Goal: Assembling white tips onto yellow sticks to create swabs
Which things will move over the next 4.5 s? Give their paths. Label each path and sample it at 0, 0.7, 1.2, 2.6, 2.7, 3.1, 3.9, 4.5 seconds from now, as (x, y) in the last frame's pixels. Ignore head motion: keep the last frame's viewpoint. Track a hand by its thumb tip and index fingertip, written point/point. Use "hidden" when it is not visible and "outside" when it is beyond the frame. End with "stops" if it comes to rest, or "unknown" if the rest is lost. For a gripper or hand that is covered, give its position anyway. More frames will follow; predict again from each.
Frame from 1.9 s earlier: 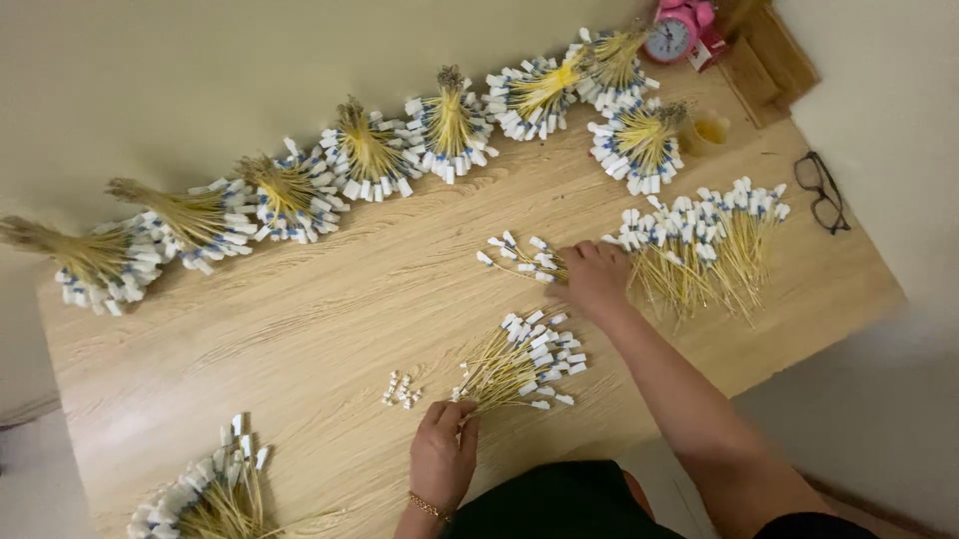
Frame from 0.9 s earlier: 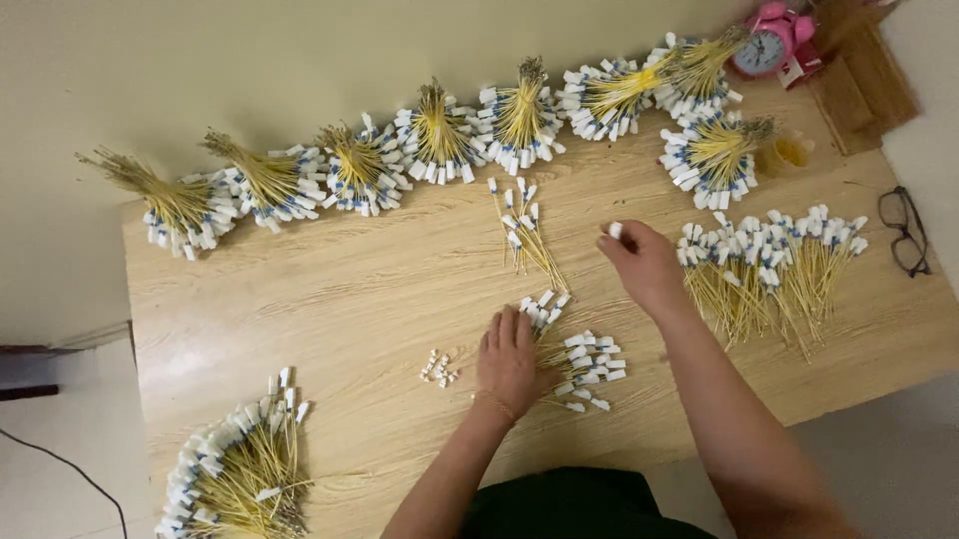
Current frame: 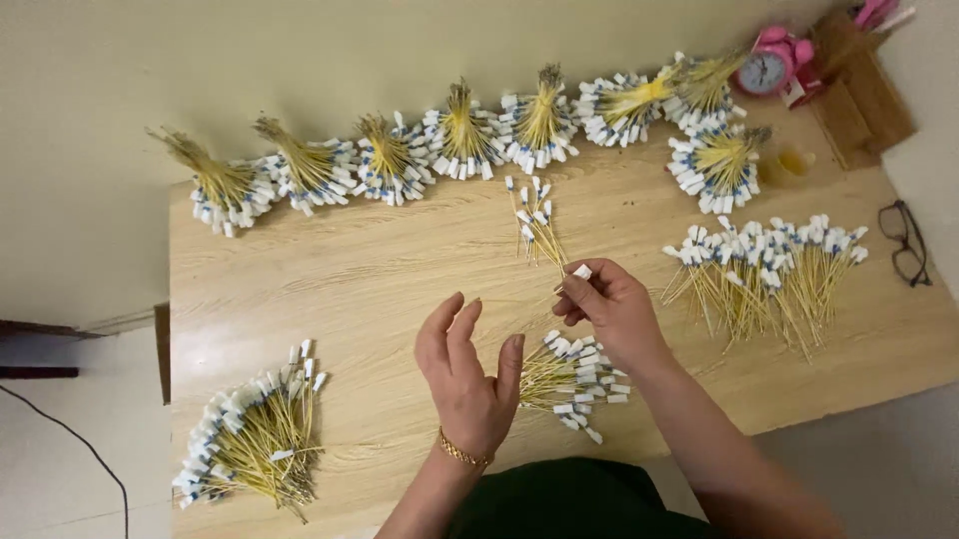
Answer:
yellow stick with white head: (574, 283) (585, 299) (594, 371) (552, 369) (553, 354) (561, 343) (572, 323) (572, 322)
small white tip: hidden hidden hidden hidden hidden (446, 343) (523, 332) (524, 337)
left hand: (512, 337)/(476, 306) (558, 319)/(559, 320) (586, 383)/(582, 390) (537, 384)/(536, 385) (530, 388)/(528, 383) (469, 351)/(463, 350) (517, 337)/(517, 324) (516, 341)/(520, 329)
right hand: (567, 280)/(563, 274) (604, 281)/(601, 274) (595, 366)/(585, 355) (552, 371)/(550, 371) (553, 354)/(550, 354) (543, 342)/(541, 341) (548, 325)/(550, 326) (542, 331)/(545, 336)

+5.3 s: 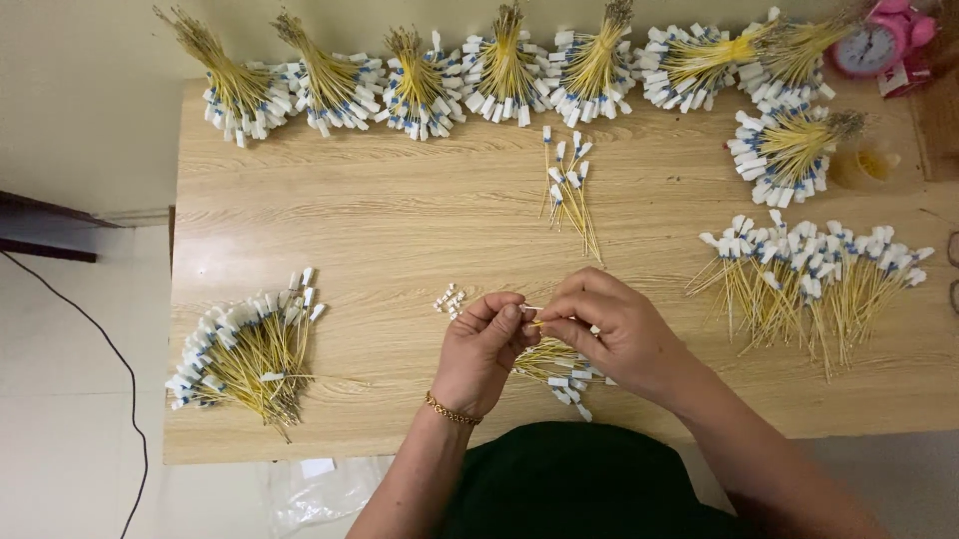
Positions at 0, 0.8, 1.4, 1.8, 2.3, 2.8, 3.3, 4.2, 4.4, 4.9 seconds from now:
yellow stick with white head: hidden hidden hidden hidden (580, 199) (556, 226) (544, 288) (549, 321) (551, 312) (560, 293)
small white tip: (523, 307) (530, 309) (533, 305) (528, 327) hidden hidden hidden hidden hidden hidden
left hand: (514, 309)/(520, 301) (521, 309)/(525, 300) (526, 310)/(529, 302) (524, 333)/(527, 333) (516, 314)/(521, 364) (510, 273)/(526, 275) (555, 295)/(555, 292) (529, 331)/(523, 334) (525, 333)/(520, 336) (455, 285)/(447, 286)
right hand: (547, 320)/(542, 318) (549, 302)/(558, 311) (543, 301)/(553, 306) (586, 237)/(584, 241) (584, 190)/(602, 201) (567, 229)/(566, 241) (555, 280)/(556, 246) (537, 325)/(533, 327) (541, 313)/(540, 316) (539, 296)/(536, 292)

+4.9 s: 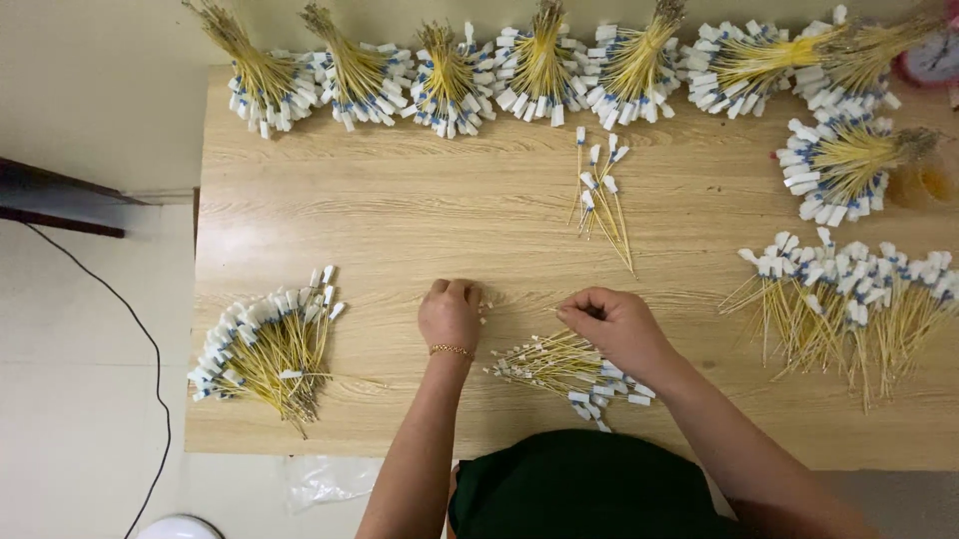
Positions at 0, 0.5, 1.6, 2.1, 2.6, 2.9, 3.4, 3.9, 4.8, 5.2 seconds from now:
yellow stick with white head: (587, 313) (598, 311) (612, 310) (613, 312) (610, 313) (605, 316) (613, 307) (610, 314) (626, 319) (617, 324)
small white tip: hidden (509, 294) (552, 318) (553, 319) (556, 323) (550, 317) (545, 309) (552, 314) (559, 318) (556, 325)
left hand: (476, 290)/(468, 290) (508, 296)/(506, 285) (544, 323)/(549, 309) (545, 322)/(551, 307) (551, 324)/(558, 313) (541, 319)/(550, 308) (536, 312)/(545, 300) (541, 314)/(548, 301) (553, 320)/(558, 307) (552, 328)/(554, 321)
right hand: (565, 315)/(562, 310) (570, 313)/(572, 311) (584, 316)/(585, 326) (583, 319)/(586, 330) (576, 317)/(576, 327) (573, 323)/(568, 325) (574, 340)/(567, 333) (576, 324)/(579, 327) (576, 313)/(580, 327) (568, 323)/(574, 324)

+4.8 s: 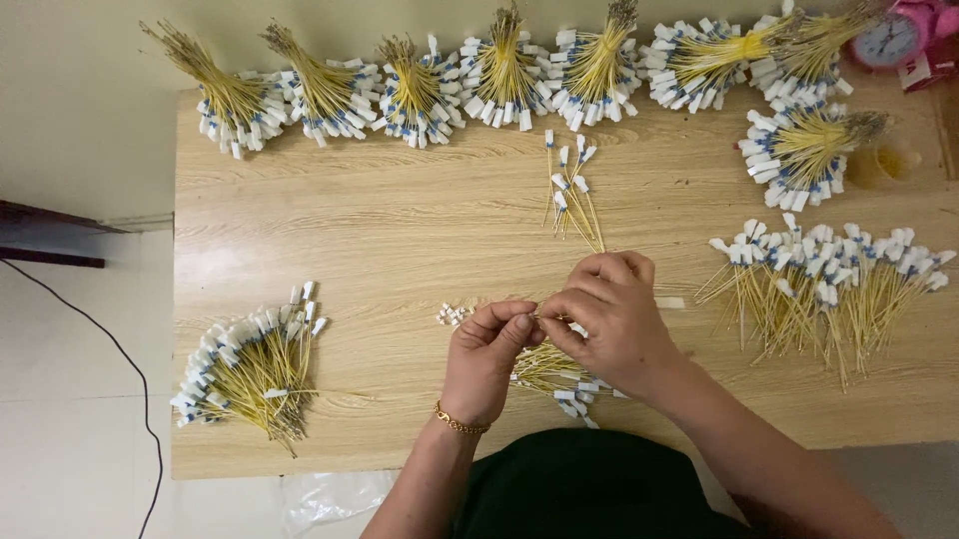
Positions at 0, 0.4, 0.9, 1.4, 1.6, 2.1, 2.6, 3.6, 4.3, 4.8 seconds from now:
yellow stick with white head: (599, 311) (596, 318) (559, 320) (559, 320) (559, 320) (559, 320) (559, 320) hidden hidden hidden
yellow stick with white head: hidden hidden (549, 174) (530, 162) (523, 210) (550, 277) (552, 296) (557, 335) (571, 314) (573, 318)
small white tip: (533, 314) (536, 322) (515, 337) hidden hidden hidden hidden hidden hidden hidden
left hand: (527, 317)/(531, 304) (531, 325)/(533, 319) (515, 337)/(522, 328) (492, 257)/(479, 233) (526, 242)/(514, 220) (536, 303)/(543, 303) (541, 313)/(550, 313) (519, 359)/(519, 368) (476, 313)/(471, 311) (517, 318)/(517, 300)
right hand: (545, 307)/(549, 321) (544, 319)/(550, 320) (544, 150)/(561, 163) (535, 139)/(537, 155) (525, 215)/(528, 217) (554, 262)/(555, 226) (553, 288)/(551, 263) (535, 333)/(537, 341) (548, 315)/(545, 308) (547, 322)/(546, 322)

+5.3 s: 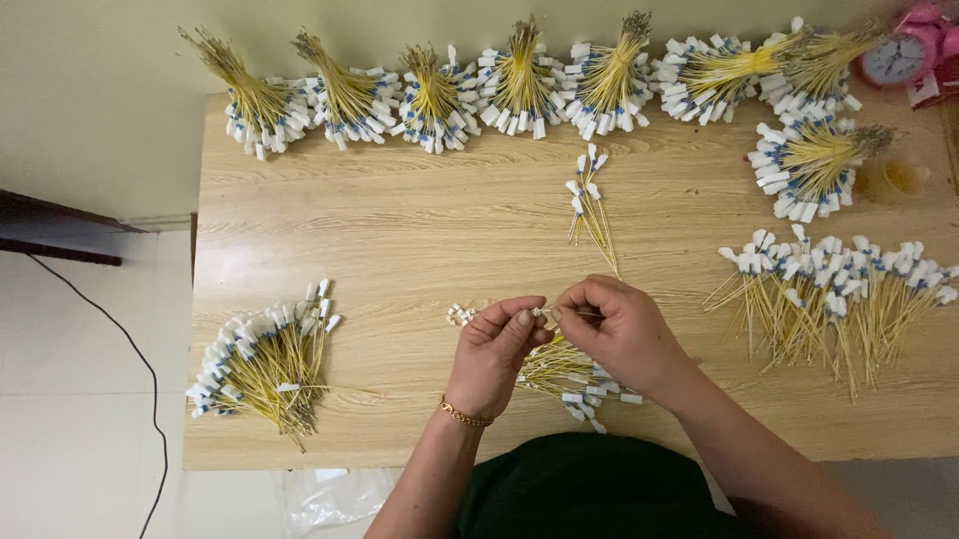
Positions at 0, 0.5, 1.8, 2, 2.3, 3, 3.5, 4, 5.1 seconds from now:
small white tip: (536, 311) (537, 313) (531, 304) (522, 297) (526, 302) (535, 306) (542, 311) (544, 306) hidden
left hand: (529, 315)/(539, 301) (528, 315)/(539, 301) (523, 306)/(533, 294) (513, 299)/(520, 287) (517, 303)/(524, 294) (524, 305)/(530, 297) (531, 311)/(537, 302) (536, 308)/(541, 302) (560, 267)/(562, 265)
right hand: (556, 313)/(561, 315) (553, 314)/(561, 316) (560, 306)/(550, 308) (556, 319)/(548, 319) (554, 317)/(549, 308) (562, 305)/(574, 311) (558, 305)/(563, 307) (555, 306)/(562, 308) (563, 305)/(573, 298)

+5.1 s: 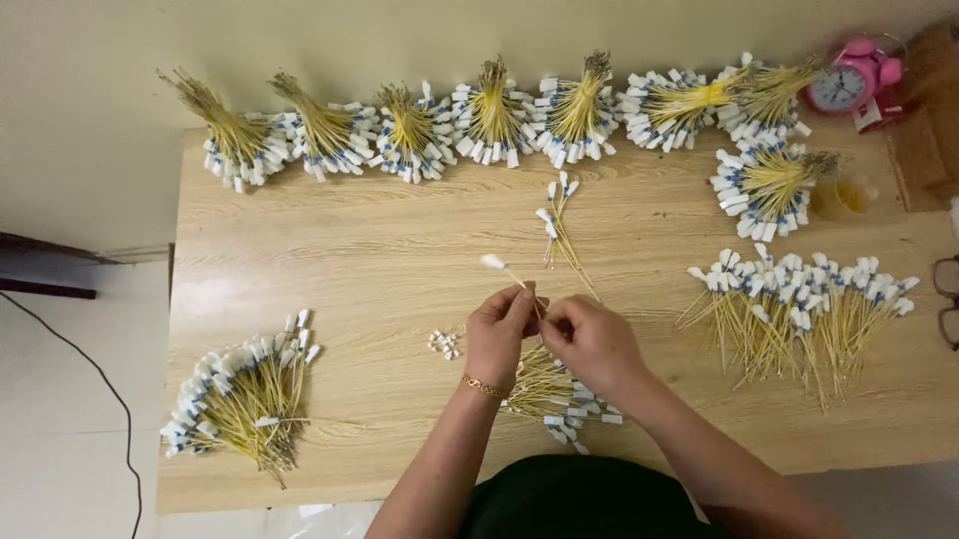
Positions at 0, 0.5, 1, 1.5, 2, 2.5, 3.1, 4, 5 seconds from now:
yellow stick with white head: (520, 283) (542, 318) (548, 314) (554, 351) (554, 339) stops
small white tip: hidden hidden hidden hidden hidden (443, 340) (506, 333) (511, 337) (513, 338)
left hand: (534, 292)/(536, 289) (543, 343)/(545, 343) (505, 345)/(506, 346) (516, 359)/(511, 362) (453, 347)/(448, 336) (452, 331)/(449, 331) (498, 337)/(501, 324) (501, 340)/(505, 329) (502, 339)/(507, 332)
right hand: (537, 329)/(547, 322) (541, 295)/(538, 274) (597, 275)/(598, 257) (518, 354)/(516, 361) (532, 342)/(529, 339) (531, 342)/(530, 340) (524, 339)/(525, 341) (521, 338)/(528, 344) (525, 340)/(535, 348)

